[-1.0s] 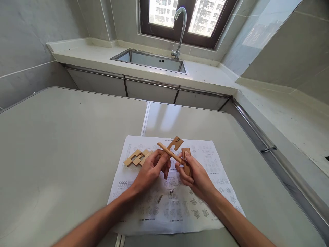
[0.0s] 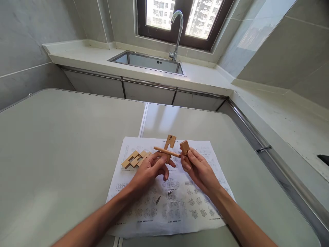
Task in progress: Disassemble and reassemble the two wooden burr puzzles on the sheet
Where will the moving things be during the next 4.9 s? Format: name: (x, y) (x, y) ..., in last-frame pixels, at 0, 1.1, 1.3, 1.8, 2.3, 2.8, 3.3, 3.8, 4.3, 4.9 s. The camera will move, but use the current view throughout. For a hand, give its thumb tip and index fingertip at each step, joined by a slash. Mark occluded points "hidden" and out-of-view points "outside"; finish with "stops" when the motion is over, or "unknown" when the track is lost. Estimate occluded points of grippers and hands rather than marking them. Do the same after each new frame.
dark wooden slotted piece marked 3: (168, 148) (172, 149) (172, 152) (173, 154) (174, 155) (174, 156) (177, 154) (175, 152) (173, 154) (176, 155)
dark wooden flat crosspiece: (167, 152) (170, 154) (172, 159) (173, 161) (175, 162) (175, 163) (176, 160) (174, 159) (174, 161) (176, 163)
dark wooden notched piece: (186, 150) (168, 154) (172, 161) (173, 164) (173, 164) (172, 168) (175, 165) (172, 164) (172, 164) (175, 168)
left hand: (169, 156)/(172, 160) (170, 161)/(172, 167) (174, 165)/(177, 175) (177, 169)/(177, 179) (177, 172)/(174, 181) (181, 174)/(177, 183) (180, 168)/(180, 174) (176, 163)/(168, 149) (178, 165)/(169, 158) (181, 180)/(170, 159)
right hand: (187, 151)/(184, 153) (183, 156)/(177, 156) (180, 159)/(177, 158) (180, 159)/(179, 158) (181, 162)/(182, 164) (182, 163)/(181, 163) (183, 160)/(184, 160) (182, 157)/(181, 159) (181, 159)/(179, 160) (182, 162)/(182, 161)

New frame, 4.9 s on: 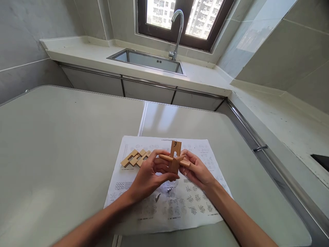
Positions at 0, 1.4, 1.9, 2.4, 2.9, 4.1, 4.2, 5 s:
dark wooden slotted piece marked 3: (175, 154) (175, 166) (174, 166) (174, 166) (173, 165) (174, 168) (174, 169) (194, 140)
dark wooden flat crosspiece: (175, 161) (176, 172) (176, 173) (175, 173) (175, 170) (175, 171) (175, 171) (197, 140)
dark wooden notched piece: (174, 166) (176, 179) (177, 178) (178, 177) (175, 174) (168, 174) (167, 174) (197, 141)
left hand: (180, 178)/(170, 157) (178, 185)/(175, 151) (180, 191)/(173, 154) (171, 176)/(173, 155) (168, 181)/(174, 151) (174, 181)/(175, 157) (175, 183)/(175, 157) (171, 171)/(172, 151)
right hand: (181, 160)/(182, 159) (181, 170)/(181, 169) (180, 171)/(180, 170) (179, 170)/(180, 170) (179, 168)/(180, 167) (175, 168)/(176, 167) (175, 168)/(176, 166) (202, 139)/(203, 142)

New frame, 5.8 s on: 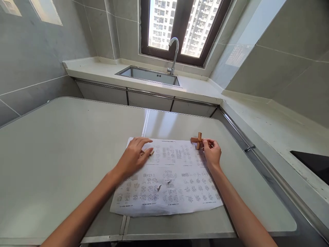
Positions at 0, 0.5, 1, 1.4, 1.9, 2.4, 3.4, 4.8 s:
light wooden notched block: (135, 155) (134, 154) (151, 160) (159, 158) (160, 155) (161, 156) (166, 163) (161, 154)
light wooden notched block: (142, 156) (142, 155) (158, 158) (165, 156) stops
light wooden notched block with number mark: hidden (148, 156) (162, 158) (171, 156) (174, 151) (175, 147) (165, 157) (160, 150)
left hand: (151, 149)/(153, 143) (138, 156)/(138, 150) (155, 170)/(158, 150) (160, 166)/(163, 148) (162, 162)/(162, 144) (162, 163)/(163, 146) (164, 171)/(167, 152) (163, 160)/(160, 145)
right hand: (203, 139)/(204, 141) (208, 138)/(212, 137) (171, 164)/(168, 152) (169, 165)/(170, 148) (174, 160)/(171, 143) (176, 150)/(169, 149) (170, 158)/(171, 159) (166, 166)/(168, 148)

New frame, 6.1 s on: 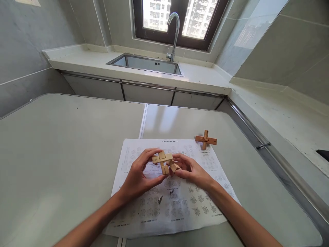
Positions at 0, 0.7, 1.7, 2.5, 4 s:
light wooden notched block: (163, 163) (170, 171) (169, 166) (192, 144) (193, 142)
light wooden notched block: (173, 166) (171, 171) (170, 165) (192, 145) (193, 144)
light wooden notched block with number mark: (162, 158) (170, 169) (167, 166) (193, 142) (195, 142)
left hand: (165, 173)/(164, 152) (170, 182)/(175, 163) (168, 179)/(167, 153) (166, 174)/(168, 159) (166, 173)/(167, 175)
right hand: (175, 172)/(168, 160) (174, 178)/(166, 164) (174, 160)/(180, 173) (195, 144)/(196, 147) (175, 158)/(178, 166)

